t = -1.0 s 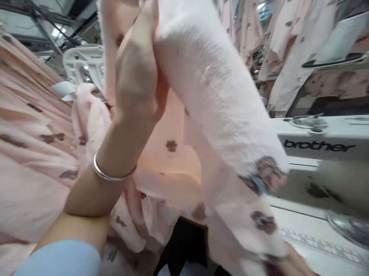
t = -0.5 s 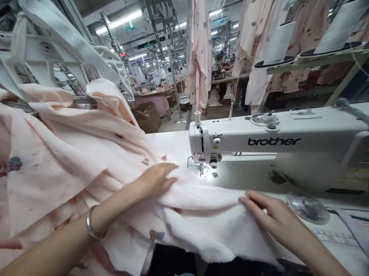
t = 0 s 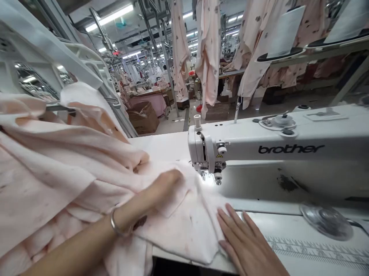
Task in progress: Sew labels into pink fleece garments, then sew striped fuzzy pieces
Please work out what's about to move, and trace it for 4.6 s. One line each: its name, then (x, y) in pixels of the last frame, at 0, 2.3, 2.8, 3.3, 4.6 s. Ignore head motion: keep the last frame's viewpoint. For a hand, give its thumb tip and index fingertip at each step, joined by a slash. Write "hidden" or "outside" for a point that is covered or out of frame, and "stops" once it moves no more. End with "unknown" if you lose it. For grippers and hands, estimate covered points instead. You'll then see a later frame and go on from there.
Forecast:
pink fleece garment with bear print: (133, 192) (87, 184) (87, 184) (87, 184) (126, 183)
small white label: hidden hidden outside (203, 239) (191, 194)
left hand: (180, 176)/(178, 179) (138, 113)/(135, 107) (56, 26)/(76, 56) (193, 227)/(201, 243) (192, 191)/(189, 195)

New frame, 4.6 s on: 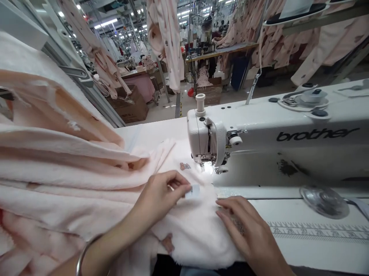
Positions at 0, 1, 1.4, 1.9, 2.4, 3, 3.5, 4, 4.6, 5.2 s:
pink fleece garment with bear print: (110, 192) (134, 178) (133, 180) (132, 179) (133, 178) (132, 176) (132, 175) (132, 177) (131, 175) (131, 173)
small white label: (193, 191) (207, 179) (208, 179) (208, 181) (208, 182) (208, 181) (204, 173) (204, 171) (201, 169) (200, 167)
left hand: (194, 188)/(191, 192) (204, 180)/(203, 182) (201, 180)/(201, 179) (198, 208)/(207, 187) (196, 208)/(208, 188) (195, 207)/(209, 189) (193, 195)/(203, 178) (192, 197)/(201, 180) (192, 193)/(200, 176) (193, 186)/(199, 172)
right hand: (222, 212)/(216, 207) (218, 200)/(211, 187) (217, 198)/(211, 187) (216, 196)/(211, 187) (217, 197)/(212, 187) (216, 197)/(211, 184) (210, 183)/(205, 175) (223, 168)/(211, 165) (222, 188)/(204, 174) (227, 190)/(206, 174)

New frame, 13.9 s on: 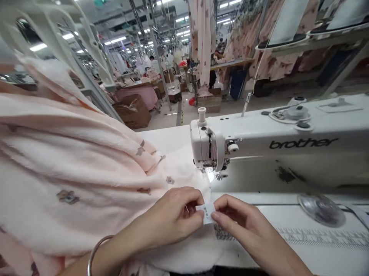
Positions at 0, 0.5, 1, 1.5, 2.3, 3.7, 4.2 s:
pink fleece garment with bear print: (104, 184) (104, 184) (129, 183) (135, 179) (136, 181) (134, 180) (133, 176)
small white label: (206, 212) (200, 205) (204, 196) (208, 190) (207, 191) (207, 189) (204, 180)
left hand: (203, 215)/(200, 220) (198, 199)/(194, 203) (199, 186)/(199, 190) (208, 187)/(204, 191) (207, 187)/(204, 191) (203, 218)/(207, 196) (197, 207)/(203, 187)
right hand: (215, 212)/(214, 216) (209, 210)/(208, 211) (213, 215)/(212, 221) (212, 208)/(212, 195) (211, 210)/(211, 194) (212, 206)/(212, 192) (209, 192)/(206, 184)

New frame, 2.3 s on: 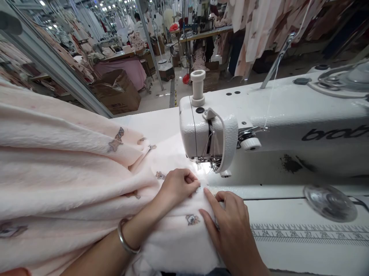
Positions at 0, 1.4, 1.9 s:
pink fleece garment with bear print: (101, 192) (96, 191) (97, 184)
small white label: (201, 186) (201, 185) (198, 174)
left hand: (200, 182)/(197, 186) (195, 219)/(201, 193) (189, 206)/(196, 182)
right hand: (205, 209)/(206, 190) (206, 206)/(206, 188) (203, 189)/(200, 178)

